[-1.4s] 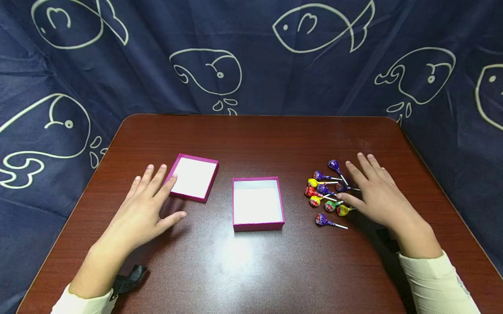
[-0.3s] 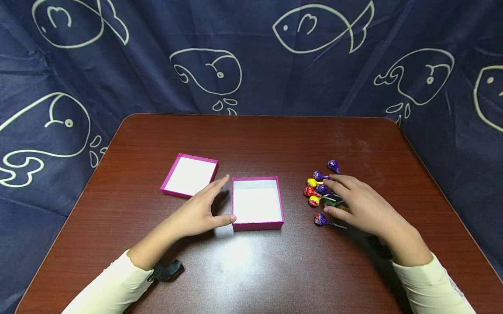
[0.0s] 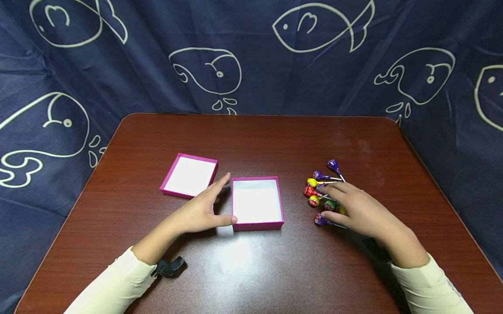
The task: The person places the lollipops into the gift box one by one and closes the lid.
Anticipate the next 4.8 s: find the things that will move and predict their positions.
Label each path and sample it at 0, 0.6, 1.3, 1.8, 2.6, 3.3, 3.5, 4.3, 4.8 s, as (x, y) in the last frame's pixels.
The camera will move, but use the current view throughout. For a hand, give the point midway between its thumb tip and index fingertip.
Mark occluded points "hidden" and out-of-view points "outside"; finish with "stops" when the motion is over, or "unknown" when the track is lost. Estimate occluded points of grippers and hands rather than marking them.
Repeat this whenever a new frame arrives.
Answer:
purple lollipop: (320, 220) (320, 220) (318, 220) (313, 214) (298, 196) (278, 187) (272, 187) (250, 191) (243, 201)
right hand: (325, 203) (322, 216) (319, 219) (315, 216) (300, 200) (280, 192) (274, 191) (252, 197) (247, 207)

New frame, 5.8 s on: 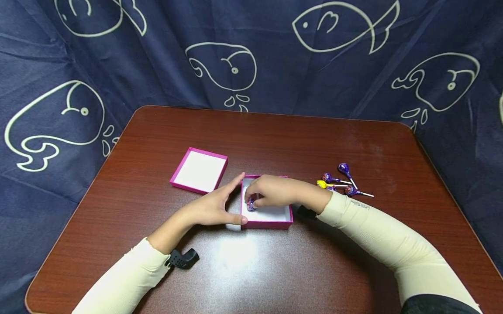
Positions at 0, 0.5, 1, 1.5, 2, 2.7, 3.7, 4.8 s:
purple lollipop: (251, 206) (248, 212) (248, 216) stops
right hand: (256, 206) (254, 211) (254, 217) (254, 214) (273, 192) (317, 187) (336, 195) (356, 215)

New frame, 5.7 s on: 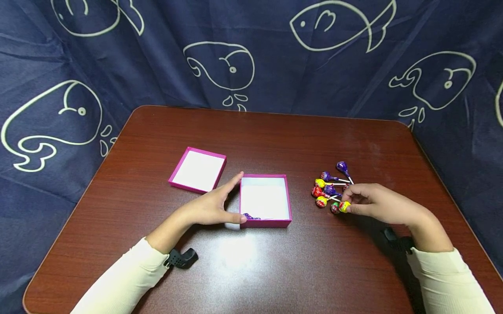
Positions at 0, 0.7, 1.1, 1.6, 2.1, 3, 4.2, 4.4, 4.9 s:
yellow lollipop: (345, 207) (316, 197) (302, 195) (283, 191) (265, 194) (257, 206) (255, 213) stops
right hand: (351, 208) (321, 200) (306, 197) (287, 194) (267, 197) (262, 207) (261, 214) stops

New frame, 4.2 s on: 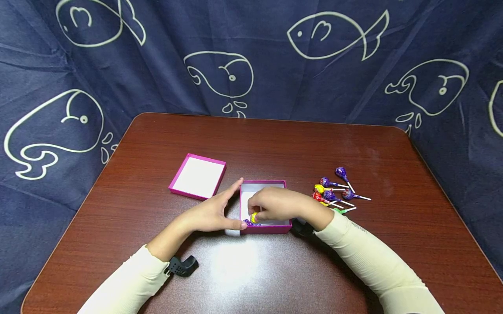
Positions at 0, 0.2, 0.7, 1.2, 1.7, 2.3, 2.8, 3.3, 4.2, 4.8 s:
right hand: (261, 219) (260, 219) (259, 217) (264, 205) (283, 198) (307, 199) (324, 205) (333, 208) (336, 213) (339, 216)

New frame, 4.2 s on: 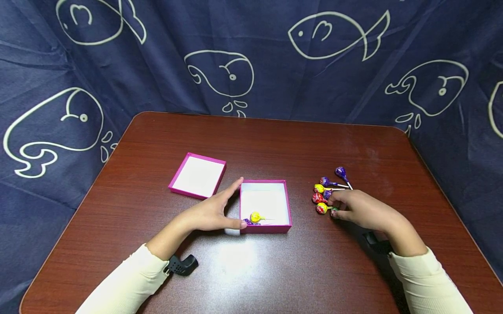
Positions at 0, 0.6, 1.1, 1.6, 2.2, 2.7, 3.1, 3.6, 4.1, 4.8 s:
green and red lollipop: (335, 212) (335, 213) (335, 211) (328, 204) (312, 199) (300, 194) (289, 193) (278, 193) (268, 196) (255, 202)
right hand: (336, 213) (339, 215) (340, 214) (333, 205) (318, 199) (305, 195) (294, 195) (282, 195) (272, 199) (259, 203)

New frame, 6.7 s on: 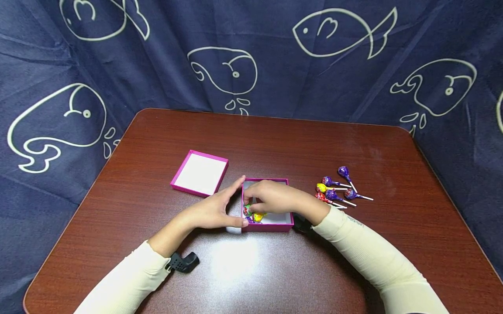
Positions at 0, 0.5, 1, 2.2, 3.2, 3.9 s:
right hand: (254, 208) (255, 208) (256, 205) (318, 195) (328, 211) (326, 213)

